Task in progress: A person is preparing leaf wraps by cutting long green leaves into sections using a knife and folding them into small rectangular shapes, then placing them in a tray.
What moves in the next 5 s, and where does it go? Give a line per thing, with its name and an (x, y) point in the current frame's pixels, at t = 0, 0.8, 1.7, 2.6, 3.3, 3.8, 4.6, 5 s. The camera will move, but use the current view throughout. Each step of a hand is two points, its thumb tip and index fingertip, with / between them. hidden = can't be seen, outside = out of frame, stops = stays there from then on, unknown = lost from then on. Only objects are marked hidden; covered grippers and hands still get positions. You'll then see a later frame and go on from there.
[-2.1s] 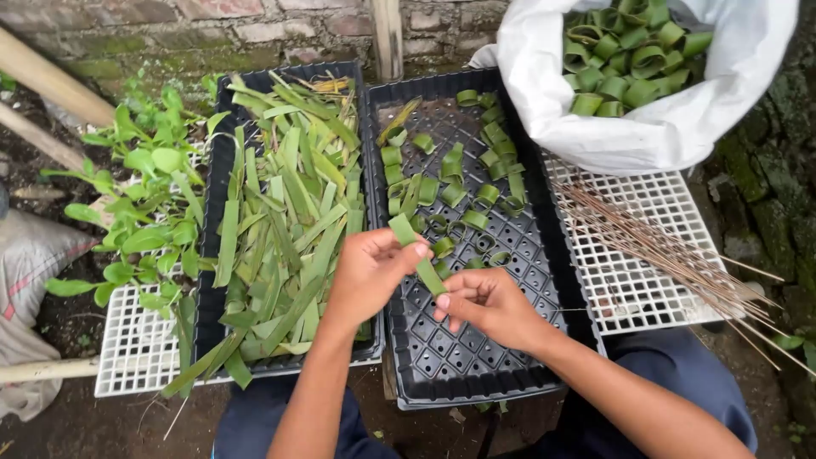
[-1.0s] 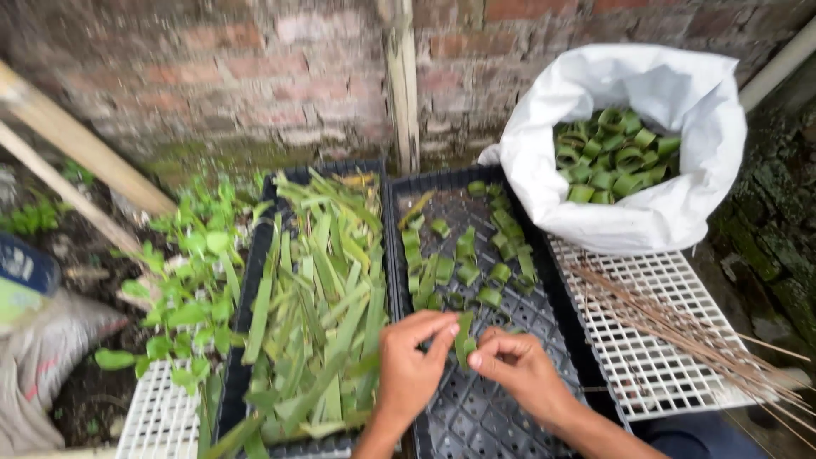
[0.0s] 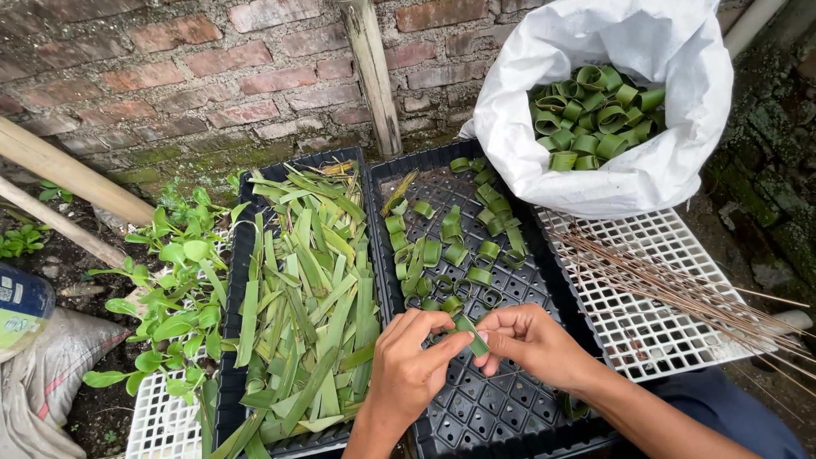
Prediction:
green leaf strip: (469, 334) (472, 344) (473, 335) (464, 327) (469, 321) (426, 320) (388, 329) (395, 324)
left hand: (445, 332)/(469, 333) (449, 340)/(470, 343) (466, 337)/(470, 343) (469, 333)/(472, 341) (472, 343)/(476, 326) (427, 337)/(431, 332) (391, 343)/(383, 325) (397, 338)/(391, 322)
right hand: (477, 339)/(468, 350) (477, 346)/(468, 357) (479, 343)/(472, 350) (471, 341)/(469, 341) (482, 334)/(478, 337) (498, 321)/(481, 312) (608, 264)/(616, 240) (612, 304)/(596, 267)

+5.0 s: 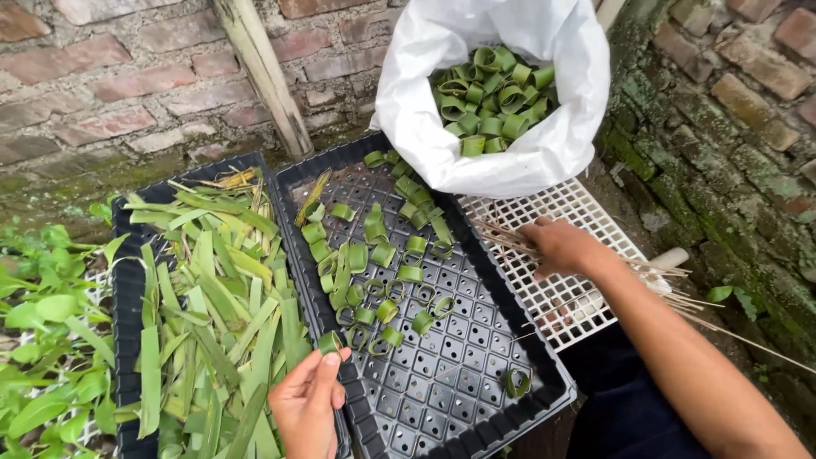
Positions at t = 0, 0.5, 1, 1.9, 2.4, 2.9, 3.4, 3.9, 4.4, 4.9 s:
green leaf strip: (329, 343) (327, 346) (326, 348) (333, 347) (332, 341) (382, 358) (401, 366) (424, 373) (409, 378) (385, 358)
long thin wooden stick: hidden hidden hidden hidden hidden (573, 285) (540, 308) (563, 279) stops
short thin pinning stick: (495, 348) (495, 348) (495, 348) (495, 348) (495, 348) (495, 348) (495, 348) (495, 348) (495, 348) (476, 342)
left hand: (333, 359)/(325, 341) (330, 362)/(322, 344) (329, 364)/(320, 348) (337, 362)/(330, 346) (337, 357)/(324, 341) (389, 372)/(395, 368) (399, 381)/(403, 378) (425, 389)/(426, 381) (416, 394)/(422, 387) (387, 381)/(388, 363)
right hand: (537, 277)/(519, 244) (518, 248)/(520, 234) (476, 205)/(475, 205) (473, 206)/(483, 206) (485, 217)/(502, 232) (481, 289)/(491, 295) (449, 315)/(449, 321) (420, 324)/(406, 318) (460, 266)/(452, 272) (407, 372)/(393, 369)

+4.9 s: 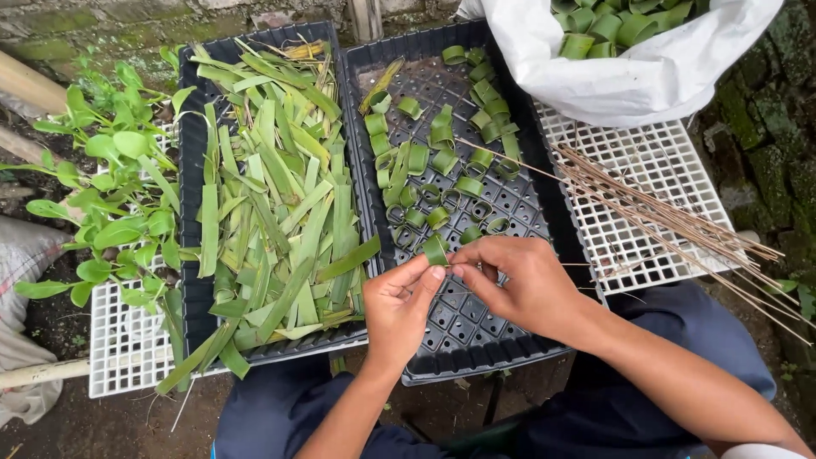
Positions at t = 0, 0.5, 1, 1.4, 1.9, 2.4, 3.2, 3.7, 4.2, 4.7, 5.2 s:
green leaf strip: (435, 251) (431, 251) (434, 260) (442, 265) (438, 251) (443, 256) (442, 256) (446, 268) stops
left hand: (433, 273)/(437, 257) (436, 269)/(440, 249) (439, 275)/(444, 267) (441, 277)/(447, 268) (428, 272)/(439, 253) (439, 273)/(447, 252) (440, 277)/(444, 268) (441, 285)/(447, 280) (444, 290)/(451, 289) (440, 285)/(449, 285) (440, 281)/(449, 283)
right hand: (461, 266)/(447, 260) (456, 263)/(452, 265) (449, 273)/(454, 276) (449, 274)/(454, 281) (455, 262)/(451, 266) (452, 267)/(450, 267) (449, 268)/(449, 272) (450, 275)/(449, 283) (450, 284)/(449, 290) (462, 278)/(456, 280) (463, 272)/(460, 278)

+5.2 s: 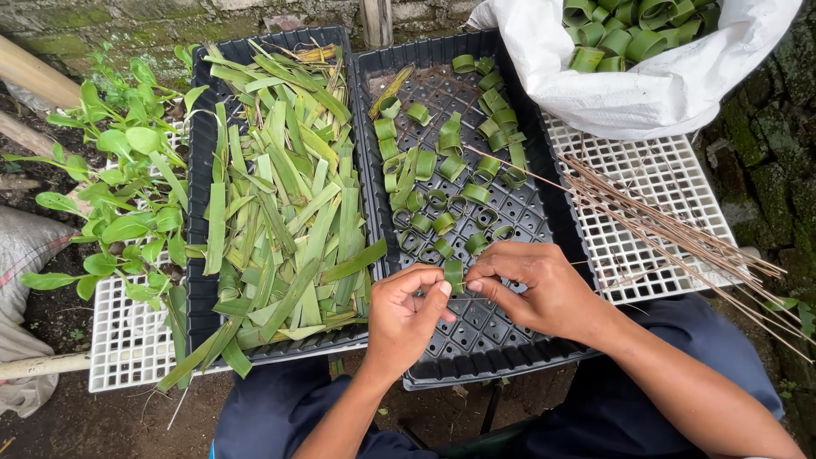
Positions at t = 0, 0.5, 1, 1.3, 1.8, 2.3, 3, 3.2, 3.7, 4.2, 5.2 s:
green leaf strip: (453, 274) (454, 275) (453, 270) (456, 271) (455, 270) (437, 261) (439, 263) (437, 262) (437, 266) (431, 262) (433, 259)
short thin pinning stick: (522, 273) (527, 270) (526, 269) (527, 269) (522, 272) (516, 266) (513, 256) (511, 256) (511, 254) (521, 288) (515, 264)
left hand: (445, 286)/(454, 288) (449, 286)/(454, 288) (447, 283)/(454, 281) (448, 283)/(455, 280) (455, 287)/(455, 288) (434, 274)/(440, 281) (434, 274)/(441, 281) (433, 273)/(439, 282) (438, 273)/(440, 283) (434, 271)/(441, 279) (432, 273)/(434, 274)

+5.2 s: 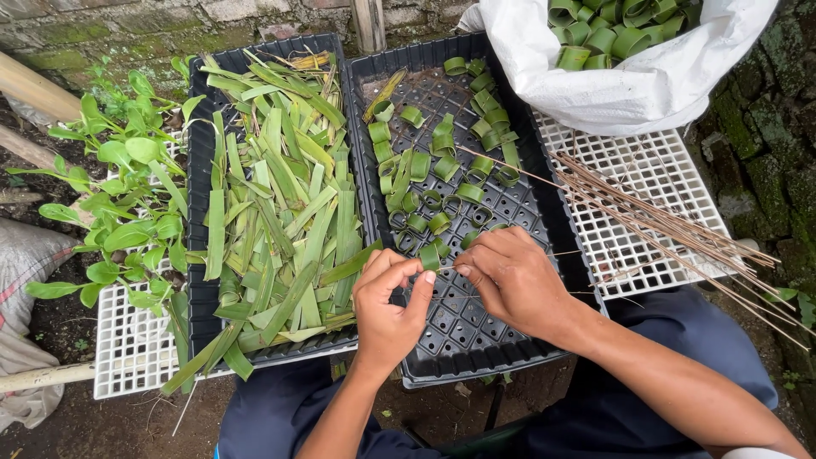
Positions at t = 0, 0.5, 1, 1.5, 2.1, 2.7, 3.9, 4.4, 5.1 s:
short thin pinning stick: (510, 260) (511, 267) (512, 262) (510, 261) (528, 250) (552, 255) (519, 270) hidden hidden
left hand: (429, 271)/(431, 272) (430, 271)/(431, 277) (433, 273)/(436, 277) (435, 273)/(437, 276) (433, 269)/(440, 269) (437, 271)/(447, 263) (444, 286)/(444, 307) (335, 205)/(341, 193) (282, 151)/(270, 143)
right hand: (459, 264)/(463, 271) (460, 271)/(459, 272) (459, 266)/(459, 271) (459, 266)/(457, 270) (478, 255)/(490, 274) (500, 261)/(494, 260) (472, 288)/(469, 285) (507, 277)/(518, 281) (503, 297)/(509, 285)

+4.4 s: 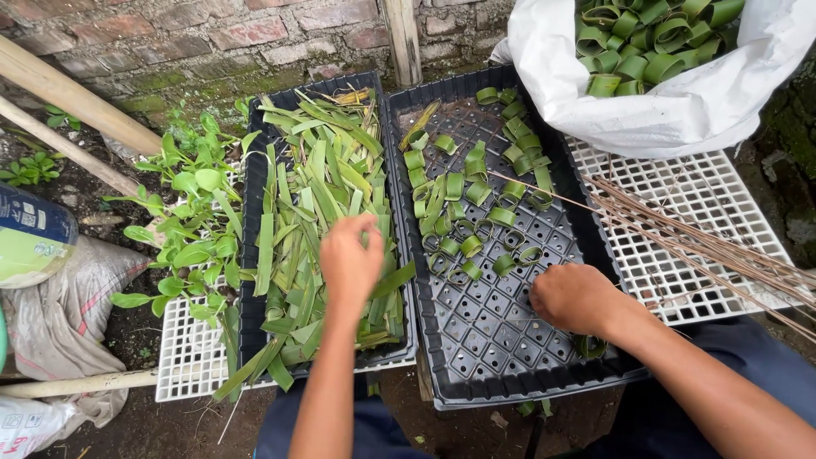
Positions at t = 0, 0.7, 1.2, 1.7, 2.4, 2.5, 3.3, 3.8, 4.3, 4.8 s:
pale green leaf strip: hidden (330, 197) (325, 202) (319, 232) (316, 201) (323, 207) (300, 211) (294, 192) (270, 172) (475, 278)
left hand: (371, 234)/(376, 223) (325, 186)/(314, 179) (308, 186)/(291, 179) (301, 231)/(295, 231) (292, 182)/(287, 175) (301, 190)/(294, 181) (289, 218)/(282, 212) (282, 190)/(289, 186) (271, 173)/(275, 167) (478, 269)/(477, 274)
right hand: (540, 307)/(552, 312) (535, 327)/(541, 315) (527, 334)/(534, 318) (532, 332)/(534, 317) (523, 332)/(523, 310) (523, 333)/(523, 310) (491, 320)/(478, 298) (495, 312)/(484, 296) (499, 318)/(488, 298) (503, 306)/(491, 306)

